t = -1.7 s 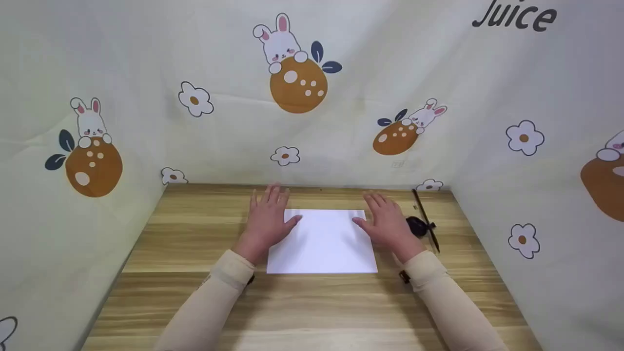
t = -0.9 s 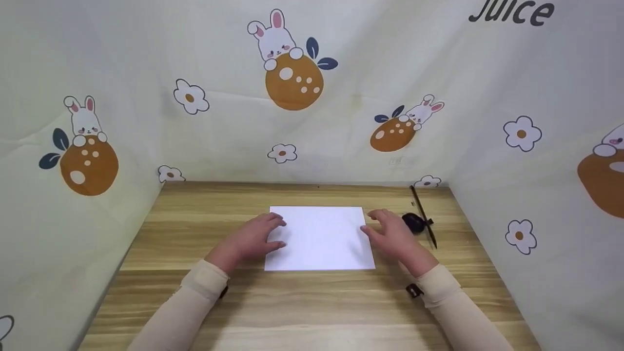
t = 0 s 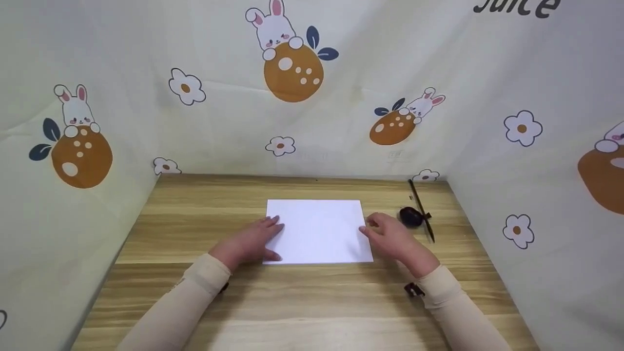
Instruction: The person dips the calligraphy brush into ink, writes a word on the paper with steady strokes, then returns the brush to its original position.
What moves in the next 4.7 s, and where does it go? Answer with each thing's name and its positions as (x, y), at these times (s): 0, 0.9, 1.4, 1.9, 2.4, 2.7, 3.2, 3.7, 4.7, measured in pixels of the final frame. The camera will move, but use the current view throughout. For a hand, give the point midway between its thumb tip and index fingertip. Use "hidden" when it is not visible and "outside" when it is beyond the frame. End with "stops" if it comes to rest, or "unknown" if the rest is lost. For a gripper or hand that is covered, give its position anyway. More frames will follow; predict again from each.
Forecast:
dark calligraphy brush: (422, 211) (422, 211) (422, 211) (422, 211) (424, 210) (427, 206) (434, 190) (441, 179) (434, 183)
right hand: (360, 228) (408, 204) (422, 209) (422, 213) (424, 215) (425, 212) (427, 198) (428, 192) (420, 197)

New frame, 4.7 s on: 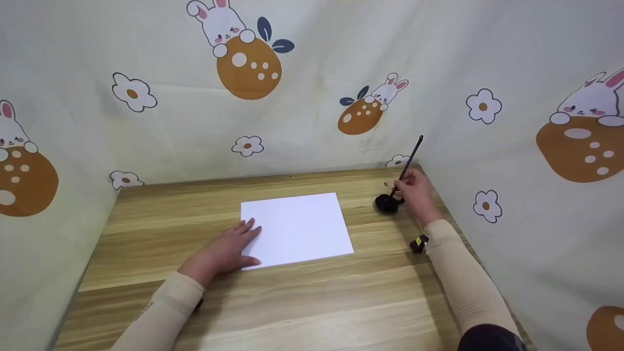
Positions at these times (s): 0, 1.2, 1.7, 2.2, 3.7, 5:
dark calligraphy brush: (406, 169) (413, 171) (410, 168) (403, 171) (414, 166) (311, 176)
right hand: (394, 183) (396, 182) (396, 179) (392, 178) (401, 174) (300, 187)

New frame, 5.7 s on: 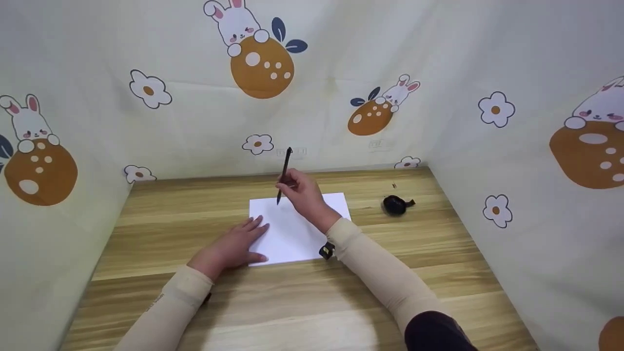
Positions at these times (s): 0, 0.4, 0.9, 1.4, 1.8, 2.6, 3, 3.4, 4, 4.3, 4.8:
dark calligraphy brush: (284, 176) (279, 179) (276, 182) (274, 188) (275, 190) (277, 197) (277, 200) (277, 207) (278, 214) (278, 217) (282, 209)
right hand: (273, 186) (269, 189) (267, 192) (266, 198) (267, 201) (268, 209) (268, 213) (268, 220) (268, 228) (269, 231) (272, 224)

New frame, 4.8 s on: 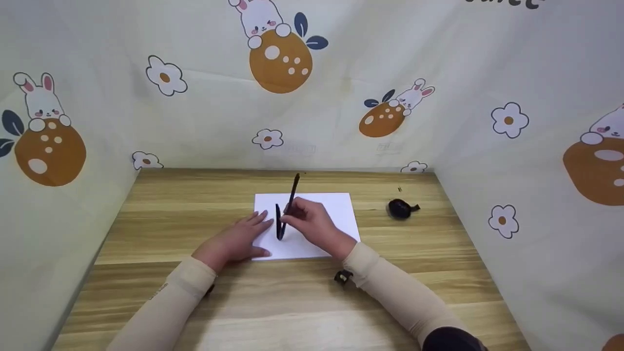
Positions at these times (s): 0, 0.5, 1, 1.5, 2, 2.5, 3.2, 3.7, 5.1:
dark calligraphy brush: (290, 205) (298, 187) (295, 182) (294, 186) (297, 191) (301, 197) (299, 203) (299, 199) (299, 175)
right hand: (278, 219) (284, 198) (282, 191) (282, 196) (285, 202) (288, 209) (288, 217) (289, 213) (290, 184)

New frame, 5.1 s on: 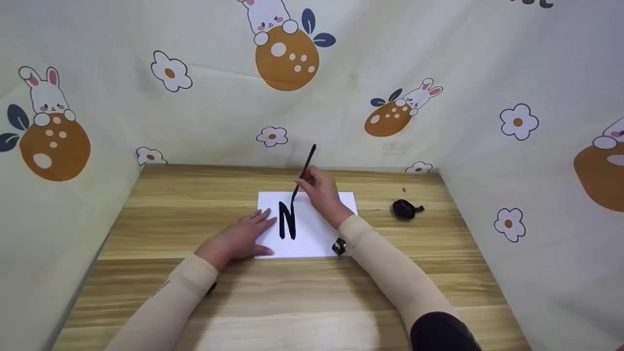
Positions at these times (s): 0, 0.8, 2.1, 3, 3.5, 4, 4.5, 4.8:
dark calligraphy brush: (303, 174) (312, 173) (315, 180) (313, 185) (311, 191) (313, 198) (316, 196) (320, 191)
right hand: (294, 183) (301, 182) (302, 188) (301, 195) (301, 204) (303, 212) (305, 210) (309, 205)

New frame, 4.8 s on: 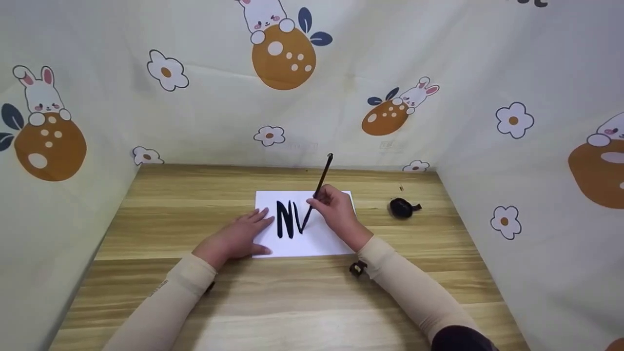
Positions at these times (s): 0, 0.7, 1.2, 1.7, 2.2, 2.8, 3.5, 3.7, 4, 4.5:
dark calligraphy brush: (318, 190) (322, 176) (330, 167) (335, 169) (333, 174) (330, 176) (325, 181) (325, 183) (325, 190) (325, 202)
right hand: (306, 204) (312, 186) (319, 177) (322, 178) (321, 183) (317, 184) (312, 190) (312, 194) (312, 202) (312, 216)

